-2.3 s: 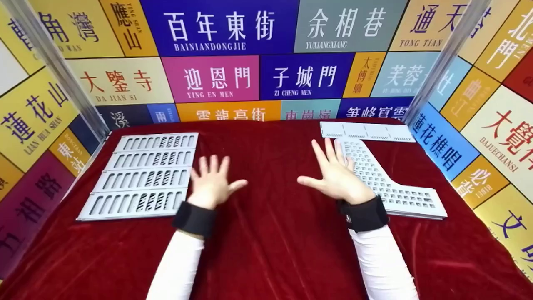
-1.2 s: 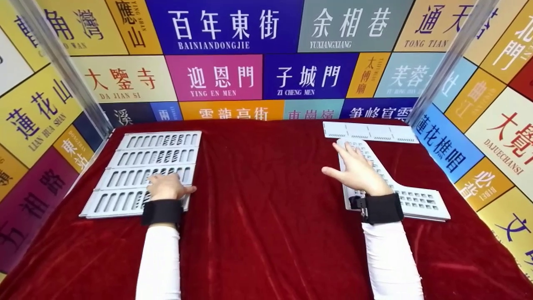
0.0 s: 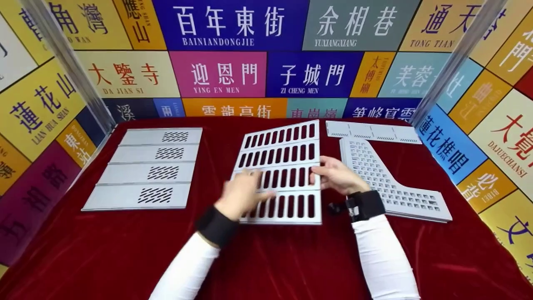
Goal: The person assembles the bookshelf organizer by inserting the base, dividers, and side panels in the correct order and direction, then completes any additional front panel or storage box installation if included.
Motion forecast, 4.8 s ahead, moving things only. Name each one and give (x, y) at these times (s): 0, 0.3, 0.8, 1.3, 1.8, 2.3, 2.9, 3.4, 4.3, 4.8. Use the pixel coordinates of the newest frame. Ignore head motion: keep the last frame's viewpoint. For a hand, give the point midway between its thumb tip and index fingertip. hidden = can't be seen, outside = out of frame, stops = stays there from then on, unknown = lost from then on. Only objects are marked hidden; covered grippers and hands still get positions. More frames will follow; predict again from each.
grey slotted base panel: (279, 169) (279, 175) (280, 180) (279, 180) (274, 181) (270, 184) stops
grey perforated L-shaped divider: (379, 183) (379, 183) (379, 183) (379, 183) (379, 183) (379, 183) (379, 183) (379, 183) (374, 180) (375, 163)
left hand: (273, 179) (240, 191) (245, 193) (247, 196) (243, 189) (254, 189) (271, 204) (266, 205) stops
right hand: (314, 163) (319, 166) (322, 175) (322, 175) (318, 175) (314, 177) (314, 178) (310, 179) (382, 175) (386, 160)

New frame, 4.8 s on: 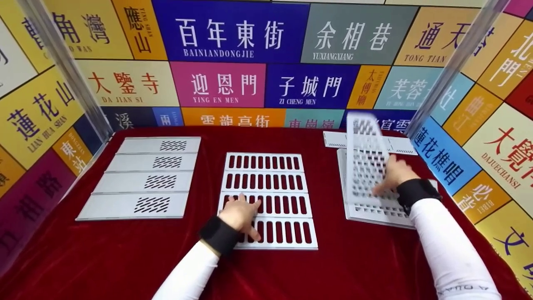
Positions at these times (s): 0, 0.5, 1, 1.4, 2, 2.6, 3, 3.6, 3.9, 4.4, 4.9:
grey perforated L-shaped divider: (373, 173) (348, 137) (331, 131) (328, 133) (327, 133) (325, 131) (325, 129) (326, 130) (323, 130) (295, 128) (274, 128)
right hand: (383, 171) (364, 139) (350, 130) (346, 131) (347, 128) (346, 129) (344, 128) (367, 132) (363, 133) (340, 132) (323, 134)

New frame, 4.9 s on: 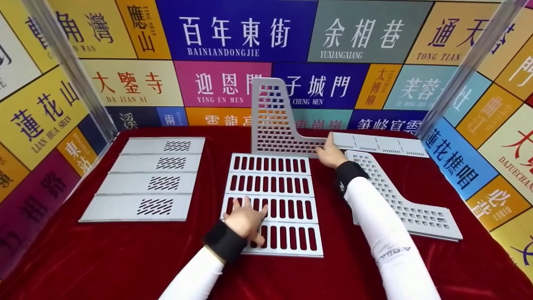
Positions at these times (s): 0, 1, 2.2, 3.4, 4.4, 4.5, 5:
grey perforated L-shaped divider: (279, 129) (260, 130) stops
grey perforated L-shaped divider: (391, 197) (391, 197) (391, 197) (391, 197) (362, 166) (358, 158) (340, 151)
right hand: (330, 135) (318, 137) (314, 150) (360, 169) (372, 144) (371, 139) (353, 136)

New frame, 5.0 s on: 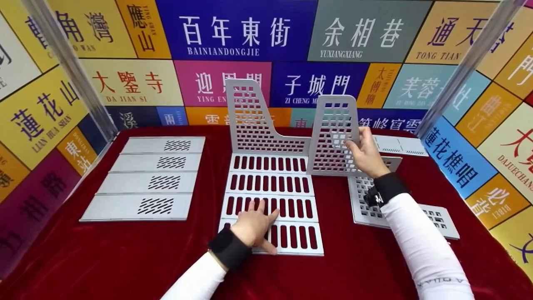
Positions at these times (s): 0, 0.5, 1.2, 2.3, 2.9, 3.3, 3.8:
grey perforated L-shaped divider: (341, 148) (339, 149) (335, 151) (303, 147) (259, 144) stops
right hand: (353, 135) (351, 136) (351, 140) (349, 156) (308, 155) (321, 161) (321, 166)

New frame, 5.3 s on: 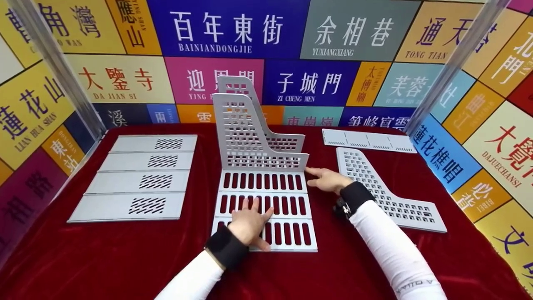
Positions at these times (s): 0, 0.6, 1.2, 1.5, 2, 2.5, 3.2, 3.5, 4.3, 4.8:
grey perforated L-shaped divider: (379, 193) (379, 193) (376, 191) (365, 177) (338, 169) (332, 168) (315, 167) (314, 166) (291, 164) (286, 164)
right hand: (311, 171) (373, 182) (388, 184) (380, 175) (357, 166) (351, 166) (336, 167) (367, 178) (347, 179) (338, 181)

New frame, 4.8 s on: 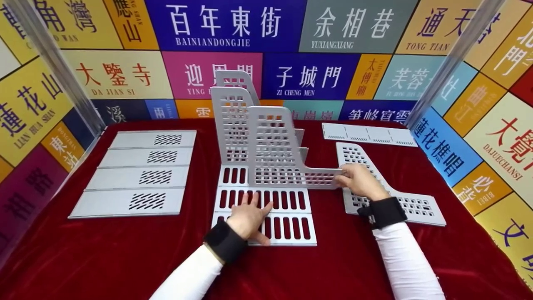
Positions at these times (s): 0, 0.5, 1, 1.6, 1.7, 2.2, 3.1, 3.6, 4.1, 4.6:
grey slotted base panel: (262, 189) (262, 189) (262, 189) (262, 189) (262, 189) (262, 189) (263, 188) (269, 185) (277, 182) (280, 176)
grey perforated L-shaped divider: (236, 80) (236, 80) (236, 80) (236, 80) (236, 80) (236, 80) (236, 79) (241, 76) (248, 76) (257, 69)
grey perforated L-shaped divider: (236, 135) (236, 135) (236, 135) (236, 135) (236, 135) (236, 135) (235, 98) (240, 96) (248, 96) (256, 89)
grey perforated L-shaped divider: (281, 158) (258, 159) (254, 158) (249, 157) (248, 157) (246, 158) (246, 157) (250, 155) (260, 154) (262, 145)
right hand: (338, 176) (325, 178) (319, 183) (315, 184) (315, 184) (314, 182) (310, 172) (316, 167) (324, 165) (325, 164)

